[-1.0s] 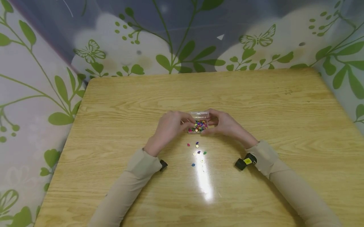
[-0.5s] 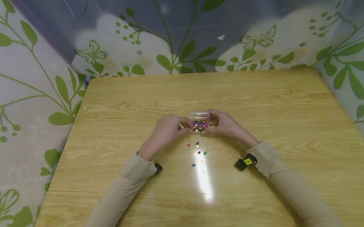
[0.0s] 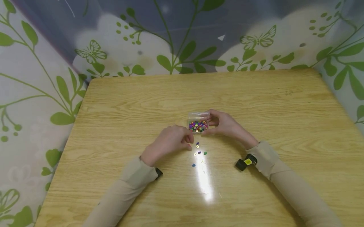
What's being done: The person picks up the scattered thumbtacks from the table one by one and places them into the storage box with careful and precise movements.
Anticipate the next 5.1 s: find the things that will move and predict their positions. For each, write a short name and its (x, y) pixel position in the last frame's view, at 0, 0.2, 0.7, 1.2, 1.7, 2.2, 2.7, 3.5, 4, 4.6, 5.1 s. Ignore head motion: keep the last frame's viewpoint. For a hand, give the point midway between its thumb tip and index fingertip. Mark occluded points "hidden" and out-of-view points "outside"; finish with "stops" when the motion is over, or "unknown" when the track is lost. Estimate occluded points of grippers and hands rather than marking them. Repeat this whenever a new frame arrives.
left hand: (192, 145) (192, 143) (190, 138) (198, 126) (205, 120) (204, 119) (200, 138) (195, 139) (191, 122) (191, 119) (199, 138)

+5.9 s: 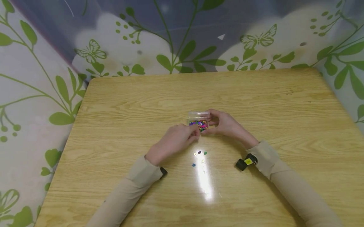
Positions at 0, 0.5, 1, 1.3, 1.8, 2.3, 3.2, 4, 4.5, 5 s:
left hand: (198, 137) (199, 127) (202, 118) (202, 122) (205, 145) (205, 150) (200, 127) (201, 120) (201, 126) (203, 158)

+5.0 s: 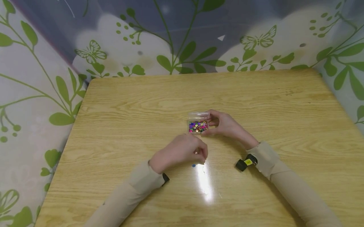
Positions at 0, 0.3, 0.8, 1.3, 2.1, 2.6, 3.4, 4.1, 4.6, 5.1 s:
gold thumbtack: (202, 162) (203, 157) (205, 149) hidden hidden hidden hidden hidden hidden hidden
left hand: (203, 158) (203, 161) (205, 146) (198, 126) (199, 123) (201, 139) (199, 148) (201, 130) (204, 122) (202, 130)

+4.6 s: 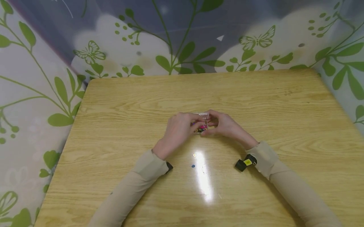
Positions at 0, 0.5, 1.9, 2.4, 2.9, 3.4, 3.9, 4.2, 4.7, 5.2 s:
gold thumbtack: (195, 154) (195, 154) (199, 138) hidden hidden hidden hidden hidden hidden hidden
blue thumbtack: (193, 166) (193, 166) (193, 166) (193, 166) (193, 166) (193, 166) (193, 166) (195, 166) (196, 151) hidden
left hand: (203, 122) (201, 130) (197, 135) (197, 123) (197, 121) (194, 131) (195, 161) (194, 163) (196, 145) (197, 122)

